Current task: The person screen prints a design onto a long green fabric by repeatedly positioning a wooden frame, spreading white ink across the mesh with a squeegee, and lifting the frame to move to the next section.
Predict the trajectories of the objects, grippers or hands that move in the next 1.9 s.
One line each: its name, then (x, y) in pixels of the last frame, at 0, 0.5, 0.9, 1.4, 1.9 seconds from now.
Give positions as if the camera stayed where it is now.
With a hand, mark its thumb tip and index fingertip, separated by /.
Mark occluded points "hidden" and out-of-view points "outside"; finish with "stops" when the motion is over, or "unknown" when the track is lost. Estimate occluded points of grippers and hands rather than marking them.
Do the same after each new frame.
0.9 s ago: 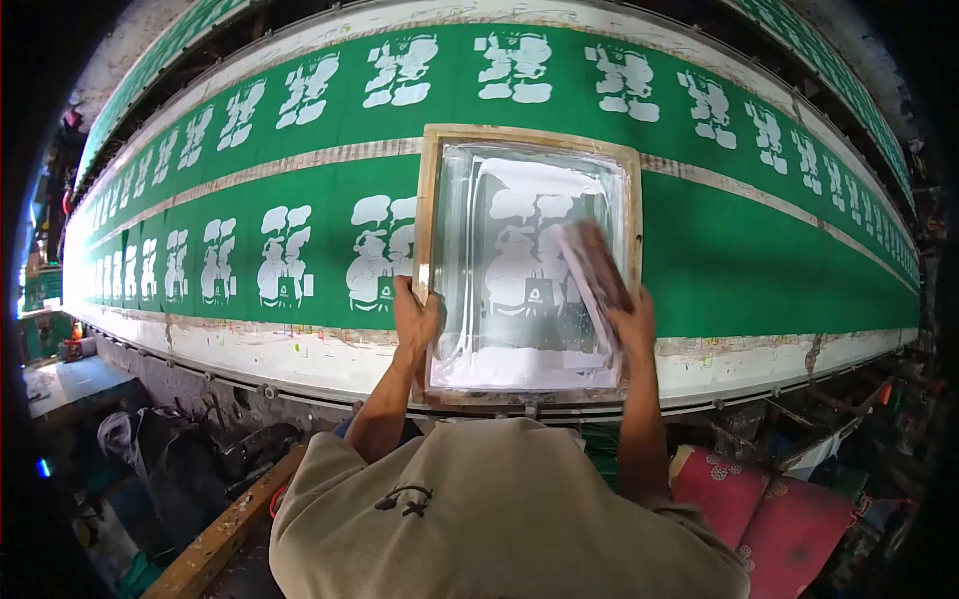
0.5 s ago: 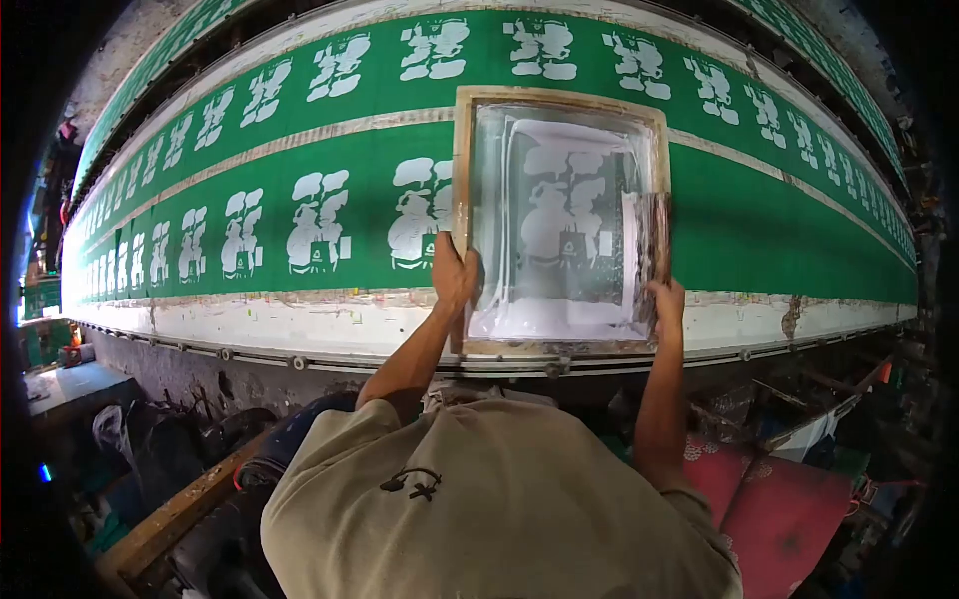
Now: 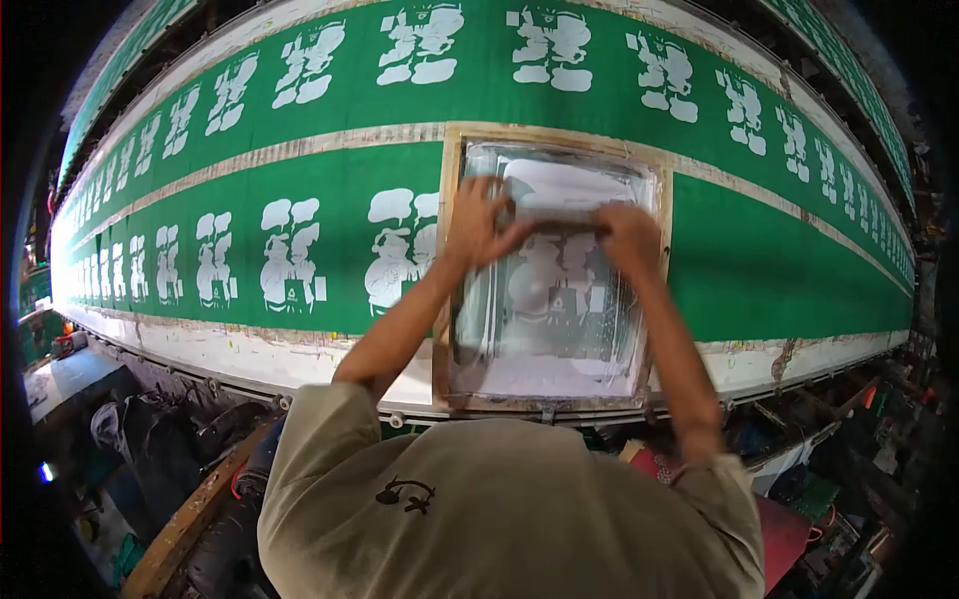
wooden screen printing frame: (554, 267) (554, 267) (552, 264) (557, 265) (663, 268)
wooden squeegee: (551, 223) (539, 386) (551, 389) (624, 278) (738, 326)
left hand: (527, 227)/(508, 202) (511, 399)/(502, 377) (450, 311)/(433, 303) (467, 302)/(444, 289) (607, 312)/(592, 300)
right hand: (605, 240)/(598, 226) (577, 383)/(578, 369) (588, 384)/(580, 370) (643, 306)/(650, 289) (738, 345)/(739, 335)

